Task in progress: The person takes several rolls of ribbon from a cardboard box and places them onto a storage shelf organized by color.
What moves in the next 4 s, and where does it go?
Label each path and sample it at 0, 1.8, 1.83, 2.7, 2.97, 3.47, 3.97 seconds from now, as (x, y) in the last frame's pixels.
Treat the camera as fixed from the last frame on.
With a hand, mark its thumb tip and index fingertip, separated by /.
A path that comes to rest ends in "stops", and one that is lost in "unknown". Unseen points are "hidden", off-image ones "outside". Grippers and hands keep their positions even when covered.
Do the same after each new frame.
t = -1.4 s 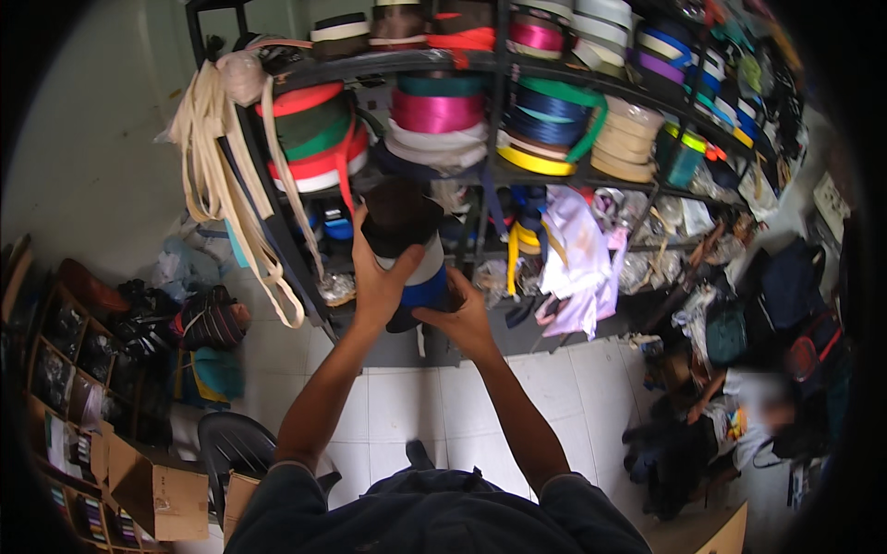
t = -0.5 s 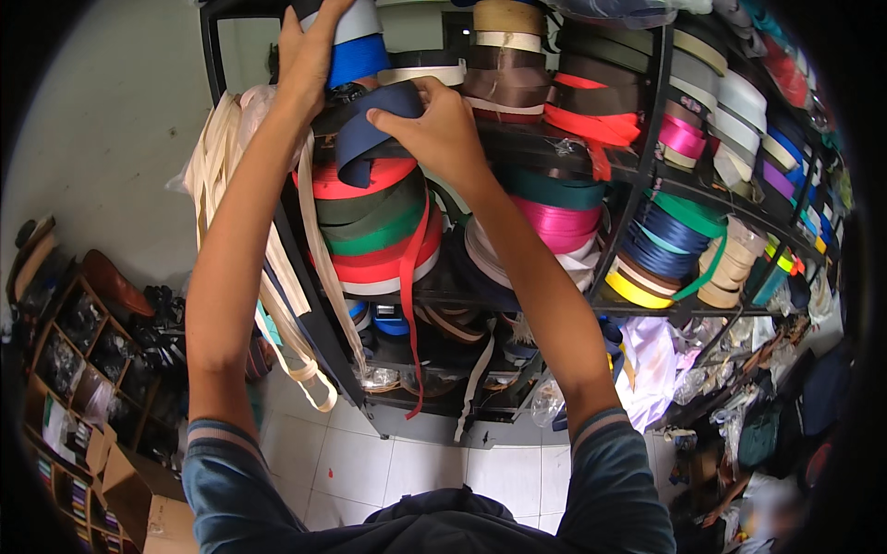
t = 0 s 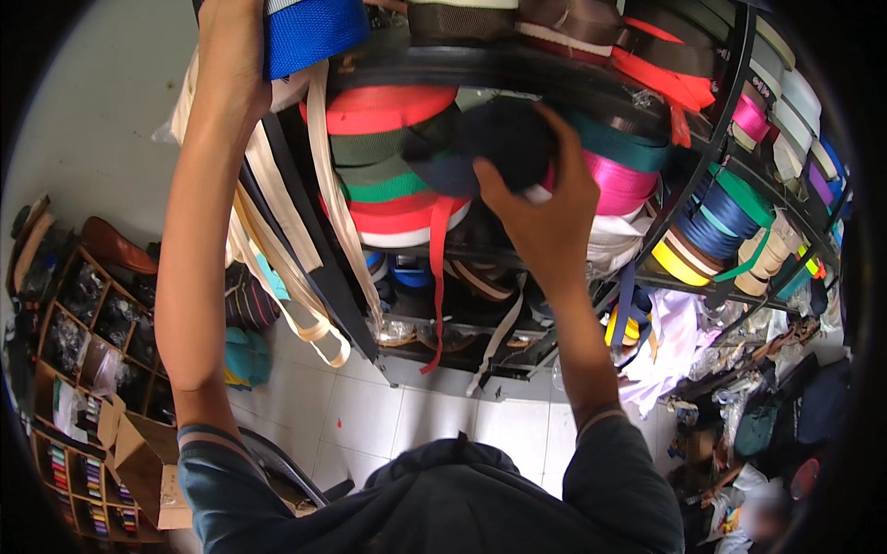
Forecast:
stack of black, white and blue ribbon rolls: (313, 28) (507, 175) (506, 176) (508, 190) (516, 187) (512, 189) hidden
navy ribbon roll: (488, 145) (463, 257) (462, 259) (482, 251) (499, 252) (492, 243) hidden
left hand: outside (544, 186)/(480, 144) (543, 187)/(480, 145) (532, 177)/(519, 124) (538, 192)/(530, 132) (373, 411)/(343, 380) outside
right hand: (476, 167)/(530, 113) (480, 247)/(527, 220) (480, 247)/(527, 220) (471, 248)/(520, 218) (480, 258)/(528, 227) (415, 392)/(421, 347) (327, 552)/(298, 531)

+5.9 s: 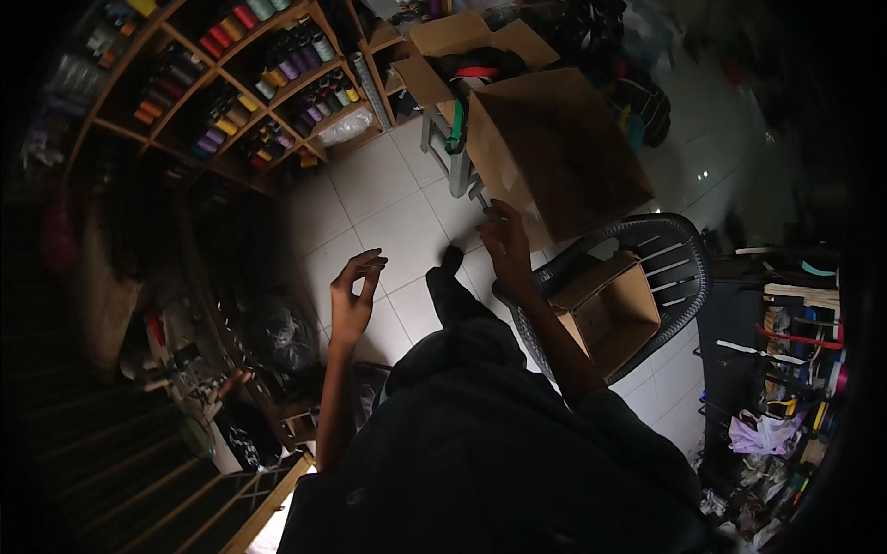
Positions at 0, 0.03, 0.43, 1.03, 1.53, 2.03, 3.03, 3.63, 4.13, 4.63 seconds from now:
large red ribbon roll: (475, 72) (475, 72) (475, 72) (475, 72) (489, 74) (478, 49) (476, 63) (463, 73) (428, 154) (400, 285)
dark brown ribbon roll: hidden hidden hidden hidden hidden hidden (482, 87) (462, 74) (411, 168) (405, 282)
left hand: (374, 268)/(376, 254) (377, 254)/(378, 240) (408, 121)/(412, 111) (477, 71)/(482, 64) (481, 82)/(483, 75) (478, 69)/(496, 63) (468, 91)/(486, 80) (451, 61)/(464, 62) (438, 149)/(456, 151) (446, 277)/(449, 286)
right hand: (482, 234)/(492, 204) (481, 220)/(491, 191) (473, 108)/(484, 91) (484, 91)/(492, 105) (484, 92)/(489, 108) (475, 83)/(486, 88) (506, 102)/(512, 111) (488, 116)/(496, 123) (424, 200)/(442, 200) (402, 294)/(418, 318)

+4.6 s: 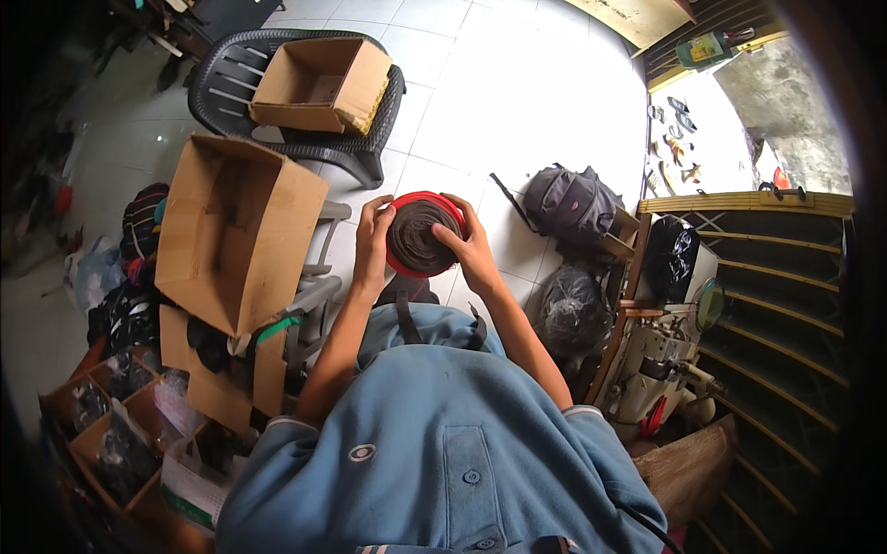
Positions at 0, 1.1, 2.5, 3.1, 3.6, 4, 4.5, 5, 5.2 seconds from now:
large red ribbon roll: (423, 230) (351, 239) (240, 378) (268, 334) (385, 210) (442, 84) outside outside outside
dark brown ribbon roll: (423, 235) (365, 227) (251, 368) (282, 327) (389, 224) (448, 96) hidden hidden hidden
black and blue ribbon roll pair: hidden hidden (238, 339) (239, 366) (340, 255) (429, 130) (471, 12) outside outside
left hand: (385, 207)/(393, 201) (312, 250)/(323, 236) (222, 348)/(232, 346) (248, 378)/(243, 369) (328, 258)/(312, 221) (425, 107)/(412, 86) outside outside outside
right hand: (433, 227)/(442, 198) (367, 213)/(365, 191) (242, 363)/(247, 339) (280, 316)/(284, 291) (384, 219)/(392, 190) (467, 111)/(465, 104) (503, 10)/(492, 11) outside outside

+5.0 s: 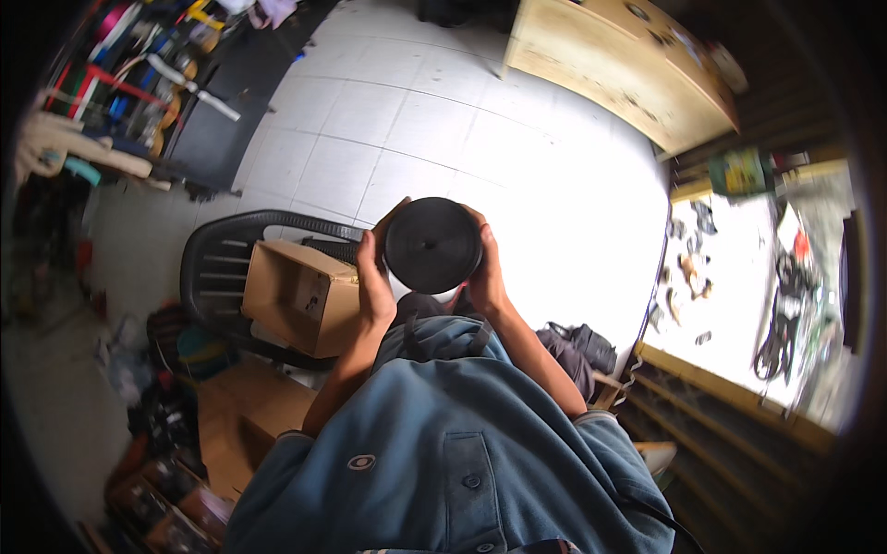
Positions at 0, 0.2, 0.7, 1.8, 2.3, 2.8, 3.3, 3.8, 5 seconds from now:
large red ribbon roll: (409, 281) (406, 238) (311, 102) hidden hidden hidden hidden hidden hidden
black and blue ribbon roll pair: (432, 245) (408, 196) (291, 82) hidden hidden hidden hidden hidden hidden
left hand: (364, 237)/(390, 220) (354, 208)/(366, 191) (256, 107)/(272, 96) unknown
right hand: (489, 223)/(453, 209) (452, 158)/(422, 160) (308, 38)/(297, 63) unknown

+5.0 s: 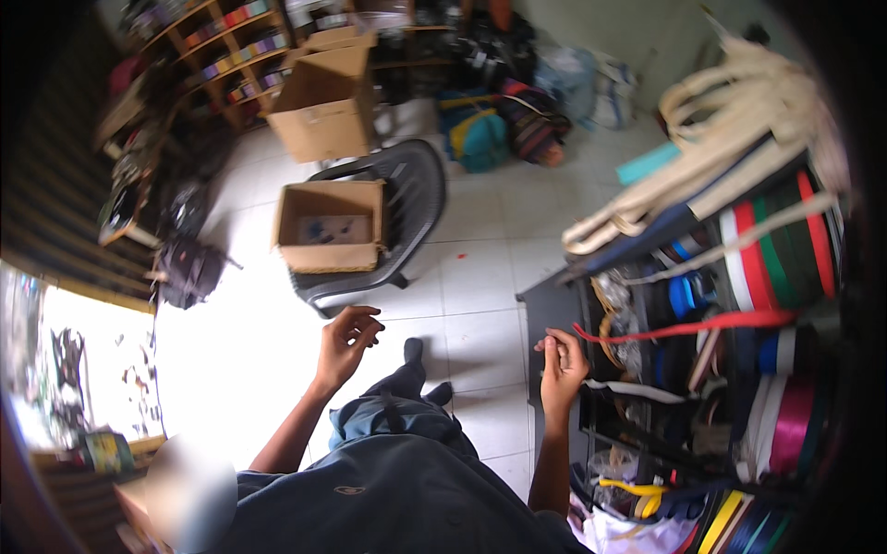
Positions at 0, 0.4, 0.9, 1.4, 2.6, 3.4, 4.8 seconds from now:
small olive and red ribbon roll pair: hidden hidden hidden hidden hidden (353, 60) (331, 43)
left hand: (376, 326)/(377, 313) (231, 368)/(240, 372) (155, 383)/(163, 384) (131, 300)/(134, 298) (224, 80)/(228, 82) (322, 65)/(336, 56) (322, 41)/(338, 37)
right hand: (548, 339)/(548, 334) (310, 320)/(311, 319) (183, 337)/(183, 335) (157, 246)/(157, 243) (243, 87)/(246, 87) (305, 60)/(312, 59) (333, 39)/(334, 48)

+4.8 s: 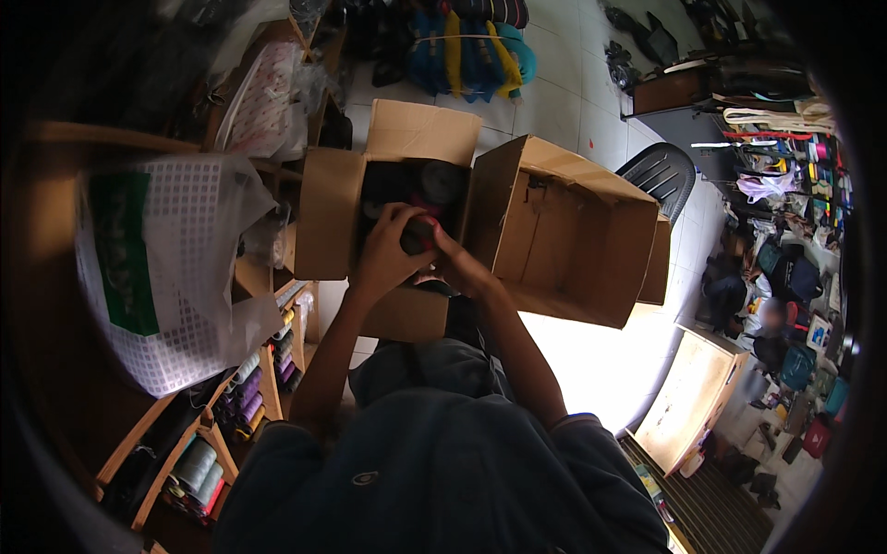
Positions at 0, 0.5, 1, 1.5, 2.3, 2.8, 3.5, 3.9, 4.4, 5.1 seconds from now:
small olive and red ribbon roll pair: (419, 233) (439, 255) (441, 250) (474, 271) (461, 289) (458, 291) (449, 282) stops
small white ribbon roll: (371, 209) (371, 209) (371, 209) (371, 209) (371, 209) (376, 213) (382, 219) (435, 266) (454, 267) (468, 271)
left hand: (432, 257)/(422, 209) (440, 279)/(445, 229) (446, 275)/(443, 210) (480, 299)/(485, 243) (383, 209)/(375, 206) (367, 212)/(356, 204) (400, 232)/(376, 206) (438, 287)/(441, 242) (422, 254)/(411, 226) (394, 259)/(391, 254)
right hand: (436, 224)/(411, 226) (464, 229)/(431, 230) (463, 242)/(435, 237) (512, 258)/(464, 249) (469, 297)/(467, 268) (464, 296)/(465, 267) (452, 285)/(455, 261) (454, 270)/(445, 249) (477, 275)/(466, 250) (492, 280)/(473, 249)

